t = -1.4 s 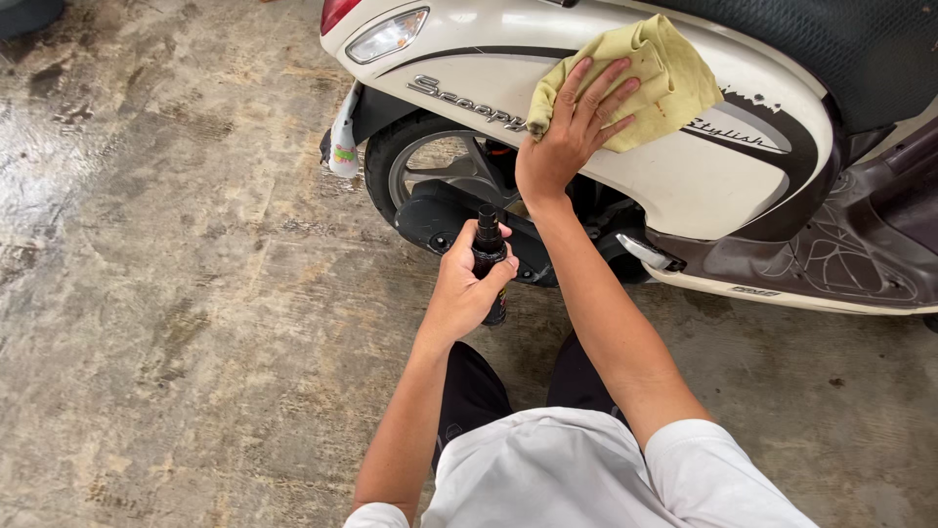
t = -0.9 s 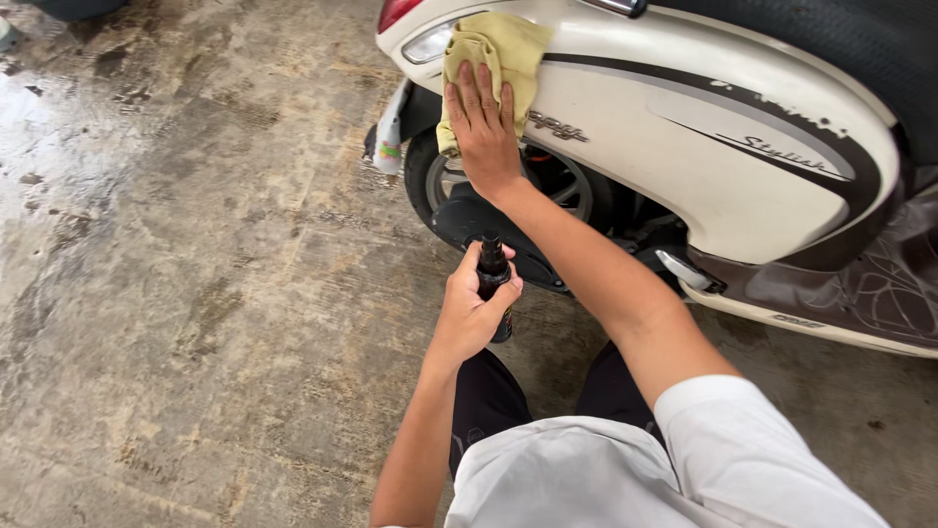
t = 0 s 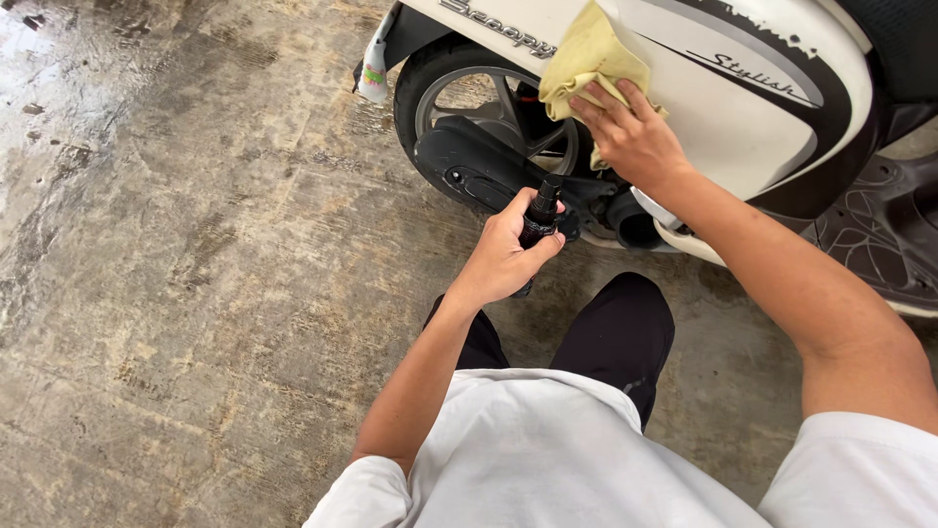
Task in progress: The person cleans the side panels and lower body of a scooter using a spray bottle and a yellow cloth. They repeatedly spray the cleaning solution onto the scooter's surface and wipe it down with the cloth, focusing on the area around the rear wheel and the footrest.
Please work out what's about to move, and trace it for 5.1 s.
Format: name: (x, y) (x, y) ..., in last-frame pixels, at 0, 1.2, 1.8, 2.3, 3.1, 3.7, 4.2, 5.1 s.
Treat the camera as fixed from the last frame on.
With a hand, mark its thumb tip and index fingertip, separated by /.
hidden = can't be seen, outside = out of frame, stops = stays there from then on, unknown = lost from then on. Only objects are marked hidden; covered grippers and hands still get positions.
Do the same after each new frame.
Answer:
yellow cloth: (598, 76) (786, 204) (642, 167) (577, 238) (576, 280) (579, 299) (593, 266) (597, 267)
black spray bottle: (538, 230) (620, 286) (549, 256) (537, 248) (531, 258) (536, 222) (538, 230) (554, 251)
left hand: (560, 236)/(558, 212) (645, 297)/(647, 274) (573, 262)/(569, 243) (575, 273)/(551, 242) (571, 265)/(568, 255) (573, 234)/(567, 227) (579, 230)/(564, 227) (600, 253)/(583, 250)
right hand: (603, 132)/(582, 106) (767, 218)/(796, 194) (587, 197)/(600, 150) (590, 230)/(586, 213) (604, 289)/(598, 245) (592, 284)/(579, 277) (625, 245)/(607, 237) (622, 263)/(601, 238)

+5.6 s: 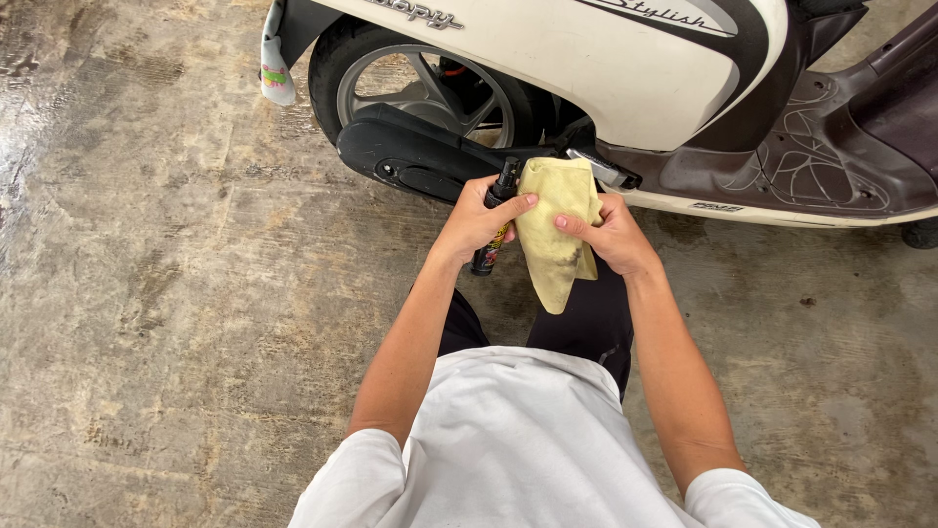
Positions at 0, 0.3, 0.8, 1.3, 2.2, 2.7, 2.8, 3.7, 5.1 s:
yellow cloth: (557, 227) (550, 224) (554, 248) (566, 236) (582, 233) (582, 233) (579, 235) (567, 241) (622, 115)
black spray bottle: (495, 217) (497, 219) (493, 218) (500, 229) (506, 218) (509, 221) (514, 224) (523, 245) (513, 255)
left hand: (536, 197)/(531, 202) (535, 195)/(532, 200) (530, 196)/(522, 208) (520, 203)/(506, 162) (524, 201)/(513, 166) (522, 212)/(513, 144) (534, 222)/(527, 149) (542, 241)/(551, 180) (529, 262)/(537, 191)
right hand: (559, 221)/(553, 208) (555, 230)/(546, 196) (566, 228)/(546, 209) (575, 219)/(543, 200) (583, 226)/(566, 200) (576, 229)/(572, 203) (573, 230)/(570, 205) (562, 237)/(557, 207) (620, 117)/(579, 84)

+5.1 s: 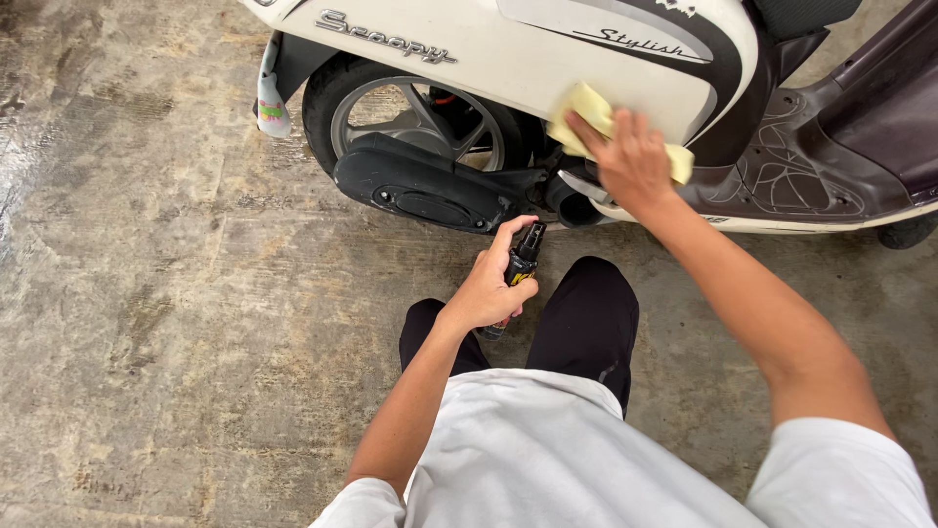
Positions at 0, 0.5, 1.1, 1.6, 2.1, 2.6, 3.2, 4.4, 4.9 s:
yellow cloth: (613, 135) (570, 122) (556, 95) (537, 87) (617, 127) (550, 106) (568, 98) (505, 42) (463, 12)
black spray bottle: (514, 277) (509, 276) (511, 298) (489, 294) (486, 274) (522, 267) (508, 274) (477, 260) (470, 263)
left hand: (530, 284)/(535, 214) (524, 286)/(528, 214) (531, 307)/(534, 271) (508, 301)/(508, 265) (505, 281)/(502, 246) (541, 276)/(540, 244) (527, 282)/(527, 253) (495, 269)/(491, 238) (488, 271)/(484, 236)
right hand: (610, 136)/(569, 107) (566, 125)/(522, 98) (556, 110)/(509, 76) (536, 102)/(492, 67) (609, 136)/(568, 110) (528, 106)/(495, 78) (544, 101)/(515, 73) (490, 57)/(458, 18) (455, 24)/outside

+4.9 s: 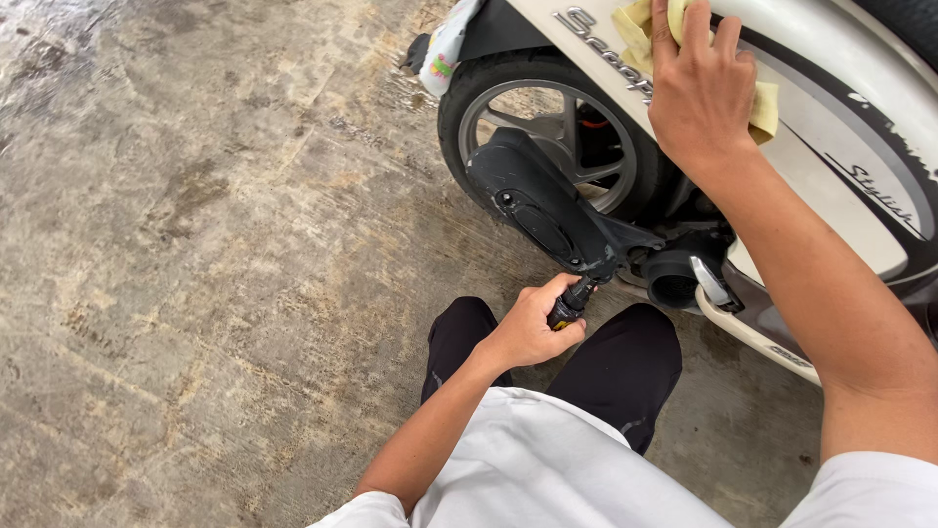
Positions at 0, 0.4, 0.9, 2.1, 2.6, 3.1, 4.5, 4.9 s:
yellow cloth: (692, 62) (599, 36) (639, 17) (658, 11) (602, 12) outside (636, 32) (690, 77)
black spray bottle: (567, 308) (558, 312) (566, 316) (489, 55) (486, 62) (483, 79) (537, 97) (544, 120)
left hand: (583, 326)/(593, 288) (571, 329)/(580, 291) (578, 336)/(586, 298) (515, 63)/outside (508, 73)/outside (505, 86)/(488, 3) (558, 108)/(551, 29) (563, 132)/(560, 49)
right hand: (674, 68)/(666, 4) (584, 55)/outside (608, 2)/outside (631, 27)/(609, 17) (560, 48)/(547, 37) (538, 25)/outside (614, 36)/(612, 12) (678, 88)/(679, 68)

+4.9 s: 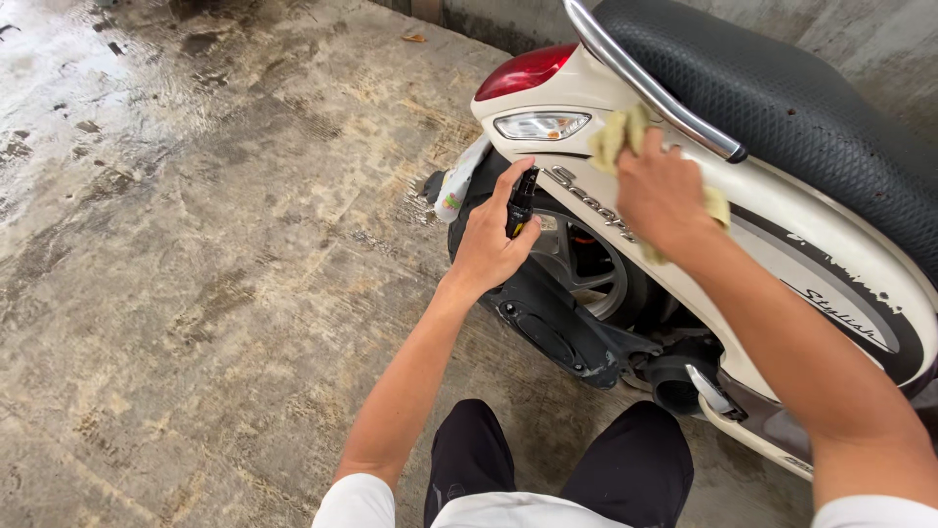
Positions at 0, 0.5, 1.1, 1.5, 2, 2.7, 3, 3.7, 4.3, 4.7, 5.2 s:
yellow cloth: (652, 173) (615, 155) (776, 225) (774, 249) (795, 265) (800, 261) (851, 342) (664, 386) (753, 517) (745, 501) (730, 470)
black spray bottle: (519, 211) (548, 214) (621, 240) (662, 252) (676, 258) (675, 270) (686, 294) (675, 397) (645, 466) (669, 469) (697, 443)
left hand: (537, 221)/(528, 156) (566, 221)/(565, 156) (636, 252)/(655, 185) (676, 264)/(701, 201) (689, 270)/(718, 209) (690, 279)/(721, 221) (701, 303)/(734, 246) (696, 403)/(738, 356) (665, 480)/(700, 434) (689, 478)/(712, 433) (703, 440)/(732, 425)
right hand: (642, 182)/(642, 165) (597, 170)/(591, 134) (758, 229)/(767, 211) (755, 249)/(769, 230) (782, 272)/(793, 260) (785, 268)/(803, 251) (839, 333)/(847, 327) (661, 382)/(673, 371) (762, 483)/(744, 471) (759, 476)/(744, 464) (749, 450)/(736, 438)

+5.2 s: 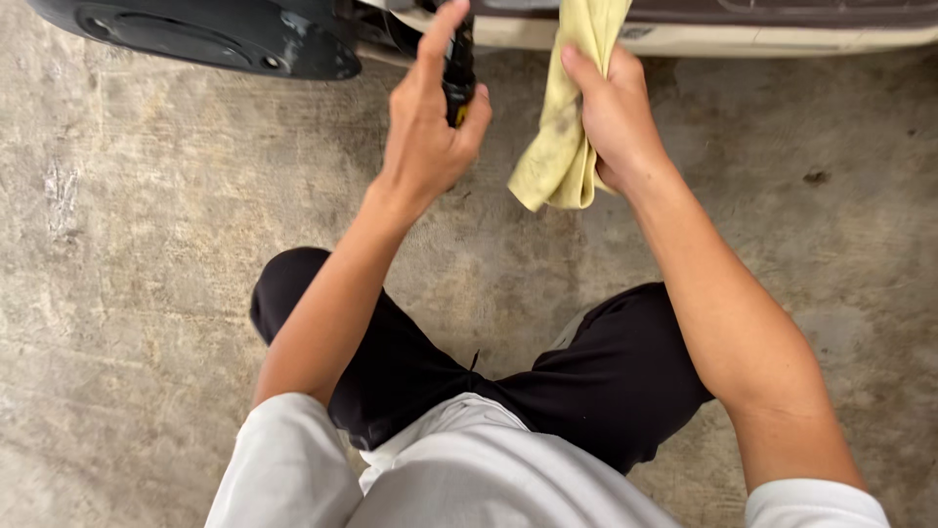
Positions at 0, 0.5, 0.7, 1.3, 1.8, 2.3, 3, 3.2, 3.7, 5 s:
yellow cloth: (572, 103) (544, 146) (552, 132) (544, 129) (545, 132) (537, 104) (503, 31) (456, 10) (459, 20) (406, 32)
black spray bottle: (457, 91) (425, 113) (436, 120) (439, 114) (445, 111) (440, 126) (438, 146) (441, 148) (437, 152) (439, 159)
left hand: (479, 84)/(455, 15) (445, 104)/(423, 37) (452, 126)/(434, 56) (452, 124)/(457, 64) (456, 123)/(458, 61) (449, 131)/(453, 75) (454, 161)/(462, 109) (454, 164)/(464, 111) (452, 169)/(461, 118) (455, 173)/(456, 123)
right hand: (570, 53)/(558, 53) (524, 122)/(513, 121) (534, 106)/(525, 113) (534, 138)/(531, 129) (531, 137)/(530, 127) (534, 125)/(530, 100) (494, 39)/outside (427, 4)/outside (481, 23)/outside (410, 21)/outside

